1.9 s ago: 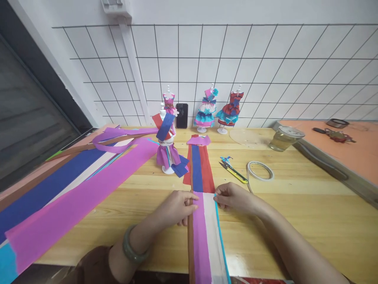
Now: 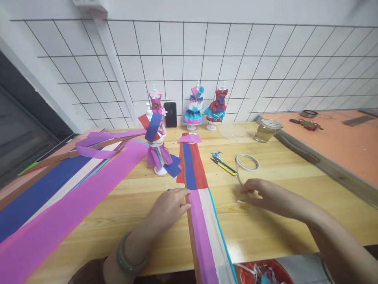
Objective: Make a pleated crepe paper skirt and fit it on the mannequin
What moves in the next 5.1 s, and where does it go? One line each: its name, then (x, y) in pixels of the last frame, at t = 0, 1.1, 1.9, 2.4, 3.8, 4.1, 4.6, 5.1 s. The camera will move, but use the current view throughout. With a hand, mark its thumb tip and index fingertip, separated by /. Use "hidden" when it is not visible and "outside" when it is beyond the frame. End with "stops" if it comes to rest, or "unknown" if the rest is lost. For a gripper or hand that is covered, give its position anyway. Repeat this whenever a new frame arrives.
white double-sided tape roll: (247, 163) (242, 168) (237, 172) stops
left hand: (189, 204)/(194, 195) (202, 200)/(208, 198) (197, 195)/(198, 188) unknown
right hand: (246, 197)/(244, 197) (208, 185)/(206, 187) (208, 185)/(203, 183) (213, 187)/(209, 188) (212, 183)/(212, 187) stops

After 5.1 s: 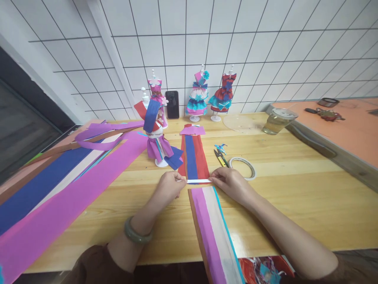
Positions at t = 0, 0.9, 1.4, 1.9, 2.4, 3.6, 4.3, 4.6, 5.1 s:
left hand: (186, 180)/(183, 184) (186, 181)/(183, 184) (186, 182)/(183, 185) (185, 182)/(187, 177) (188, 181)/(192, 181) (186, 183)/(182, 188) (193, 179)/(189, 169) (189, 179)/(189, 169) (186, 179)/(187, 171)
right hand: (212, 178)/(212, 181) (212, 179)/(213, 183) (213, 179)/(213, 184) (212, 180)/(209, 180) (212, 180)/(206, 179) (211, 182)/(206, 180) (211, 182)/(207, 180) (213, 178)/(207, 175) (215, 183)/(209, 174)

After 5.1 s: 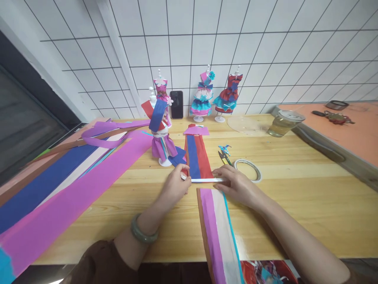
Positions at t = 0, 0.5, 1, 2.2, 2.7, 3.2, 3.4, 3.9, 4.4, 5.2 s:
red and blue crepe paper strips: (198, 158) (198, 158) (198, 158) (197, 163) (196, 163) stops
left hand: (189, 178)/(190, 171) (184, 173)/(184, 163) (198, 182)/(204, 181) (192, 180)/(196, 177) (191, 180)/(196, 180) (190, 181)/(194, 182) stops
right hand: (219, 184)/(213, 175) (220, 181)/(214, 182) (218, 181)/(215, 184) (214, 182)/(221, 194) (210, 183)/(210, 189) (211, 186)/(211, 191) (209, 185)/(209, 190) (209, 186)/(208, 190) (209, 182)/(210, 188) (210, 185)/(212, 190)

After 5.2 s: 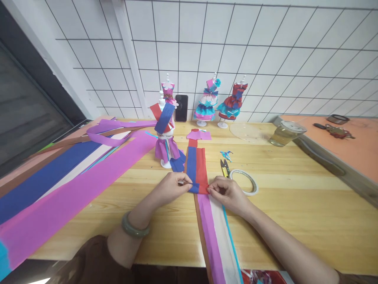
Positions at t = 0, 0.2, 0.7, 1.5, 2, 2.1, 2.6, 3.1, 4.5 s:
right hand: (210, 189)/(212, 195) (211, 189)/(213, 195) (210, 190)/(213, 196) (210, 191)/(213, 193) (209, 186)/(212, 186) (210, 185)/(211, 185) (208, 186)/(207, 182) (210, 185)/(204, 179) (212, 182)/(210, 186)

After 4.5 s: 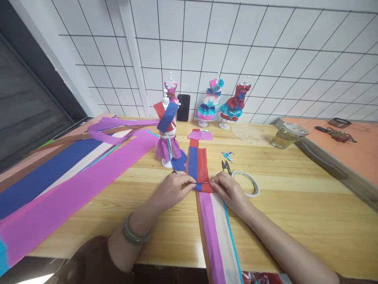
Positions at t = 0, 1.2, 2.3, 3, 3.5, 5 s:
white double-sided tape roll: (245, 184) (253, 182) (257, 181) (260, 182) (259, 181) (251, 175)
red and blue crepe paper strips: (198, 170) (199, 167) (202, 167) (208, 160) (203, 159) (203, 161)
left hand: (194, 184)/(197, 186) (194, 184)/(196, 187) (196, 178)/(200, 170) (206, 157)/(205, 149) (202, 177)/(203, 166) (195, 184)/(194, 188)
right hand: (214, 183)/(212, 187) (220, 183)/(214, 182) (225, 185)/(221, 187) (223, 185)/(218, 185) (222, 186)/(218, 188) (258, 161)/(257, 166)

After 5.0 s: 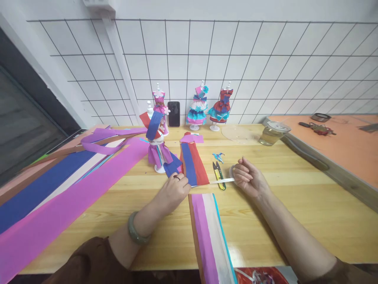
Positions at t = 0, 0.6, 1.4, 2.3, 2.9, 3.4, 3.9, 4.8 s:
white double-sided tape roll: (239, 174) (234, 174) (240, 175) (248, 178) stops
yellow and black thread snips: (219, 176) (219, 176) (219, 176) (220, 166) (218, 169) (211, 171) (210, 174) (225, 166)
left hand: (186, 187)/(186, 191) (186, 185)/(185, 190) (191, 188)/(193, 190) (192, 194)/(191, 194) (191, 193)/(192, 194) (189, 193)/(189, 195) (186, 191)/(185, 195) (182, 190)/(182, 195)
right hand: (243, 160)/(242, 165) (228, 172)/(232, 181) (233, 170)/(236, 168) (219, 168)/(221, 169) (212, 173)/(216, 173) (210, 175)/(214, 174) (205, 178)/(210, 177) (225, 166)/(222, 171)

